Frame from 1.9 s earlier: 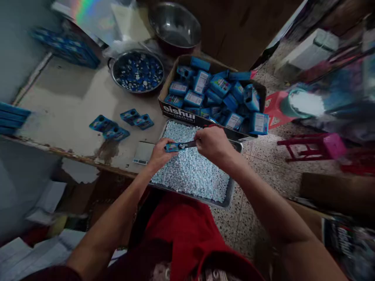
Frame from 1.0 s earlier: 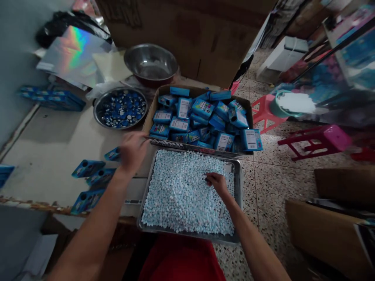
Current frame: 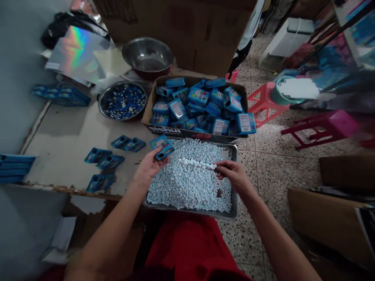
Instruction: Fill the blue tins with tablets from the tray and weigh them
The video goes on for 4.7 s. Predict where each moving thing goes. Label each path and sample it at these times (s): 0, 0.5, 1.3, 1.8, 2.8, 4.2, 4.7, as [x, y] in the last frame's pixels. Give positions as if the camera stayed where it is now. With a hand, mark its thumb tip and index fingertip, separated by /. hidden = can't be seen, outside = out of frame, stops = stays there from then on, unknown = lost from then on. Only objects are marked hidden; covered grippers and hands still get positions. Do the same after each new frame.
long narrow metal scoop: [199, 164] [187, 166] [209, 178] [194, 170] [224, 173] [183, 165] [225, 172]
blue tin: [162, 147] [171, 159] [168, 158] [165, 154] [163, 162] [165, 164] [167, 160]
left hand: [163, 148]/[162, 147] [170, 158]/[171, 161] [163, 157]/[164, 147] [167, 144]/[166, 142] [164, 166]/[162, 158] [168, 169]/[169, 160] [169, 164]/[168, 156]
right hand: [215, 167]/[214, 166] [197, 165]/[194, 165] [213, 177]/[214, 179] [208, 170]/[207, 171] [235, 173]/[235, 173] [195, 166]/[189, 164] [237, 174]/[237, 174]

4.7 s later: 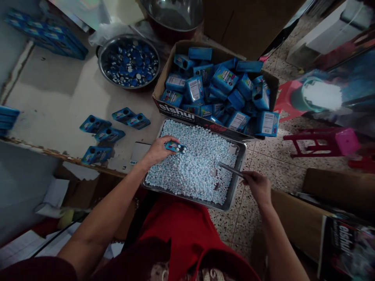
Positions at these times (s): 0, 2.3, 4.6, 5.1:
long narrow metal scoop: [231, 169] [209, 171] [202, 161] [201, 155]
blue tin: [175, 147] [122, 131] [127, 131] [127, 131]
left hand: [177, 152]/[177, 143] [127, 133]/[113, 125] [175, 143]/[183, 140] [174, 155]/[172, 148]
right hand: [244, 174]/[242, 173] [214, 173]/[213, 174] [209, 160]/[208, 161] [216, 157]/[214, 156]

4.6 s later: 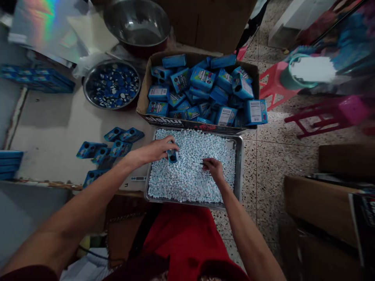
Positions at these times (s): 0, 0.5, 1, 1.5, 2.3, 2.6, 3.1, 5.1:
long narrow metal scoop: [200, 163] [194, 158] [181, 148] [203, 153] [197, 164] [192, 159] [210, 156] [196, 159]
left hand: [167, 152]/[174, 147] [168, 163]/[165, 157] [167, 155]/[164, 148] [169, 153]/[170, 146] [170, 165]/[169, 158] [172, 165]/[170, 158] [169, 164]/[165, 156] unknown
right hand: [207, 160]/[206, 162] [208, 157]/[208, 156] [197, 144]/[190, 146] [224, 155]/[218, 154] [213, 162]/[213, 160] [208, 154]/[205, 153] [232, 159]/[228, 156] [195, 160]/[198, 161]

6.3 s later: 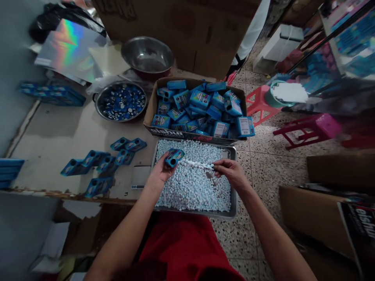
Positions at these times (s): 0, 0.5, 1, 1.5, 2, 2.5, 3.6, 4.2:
long narrow metal scoop: [198, 165] [185, 166] [219, 185] [197, 176] [192, 158] [220, 166] [193, 165] [215, 173]
blue tin: [174, 158] [181, 162] [175, 164] [170, 158] [173, 160] [170, 162] [175, 165] [169, 165]
left hand: [169, 154]/[169, 153] [176, 157]/[179, 157] unknown
right hand: [213, 167]/[212, 165] [191, 167]/[187, 169] [229, 185]/[230, 187] [208, 173]/[207, 173] [203, 156]/[202, 155] [232, 166]/[232, 165] [205, 163]/[205, 163] [220, 170]/[222, 170]

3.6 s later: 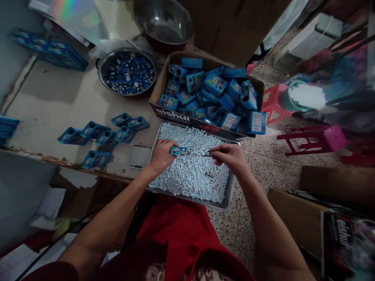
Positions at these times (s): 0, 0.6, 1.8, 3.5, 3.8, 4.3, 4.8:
long narrow metal scoop: [197, 153] [216, 165] [167, 152] [201, 167] [203, 153] [194, 151] [188, 145]
blue tin: [177, 151] [171, 150] [156, 155] hidden hidden [113, 151] [113, 151]
blue tin: [168, 101] [168, 101] [168, 101] [168, 101] [166, 103] [177, 144] [180, 143]
left hand: [174, 155]/[176, 149] [172, 155]/[170, 146] [157, 161]/[155, 154] [170, 106]/[176, 97] [167, 109]/[165, 98] [170, 140]/[172, 144] unknown
right hand: [210, 153]/[210, 152] [222, 163]/[223, 163] [174, 150]/[174, 151] [205, 167]/[204, 168] [217, 157]/[215, 157] [208, 151]/[207, 151] [190, 146]/[185, 147]

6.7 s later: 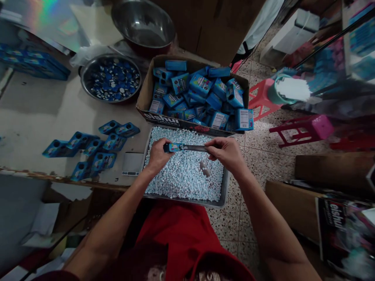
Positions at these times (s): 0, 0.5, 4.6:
long narrow metal scoop: [195, 148] [195, 155] [178, 153]
left hand: [172, 153]/[171, 146] [169, 154]/[164, 145] [108, 154]/[102, 151]
right hand: [205, 147]/[204, 147] [200, 154]/[201, 156] [128, 156]/[126, 148]

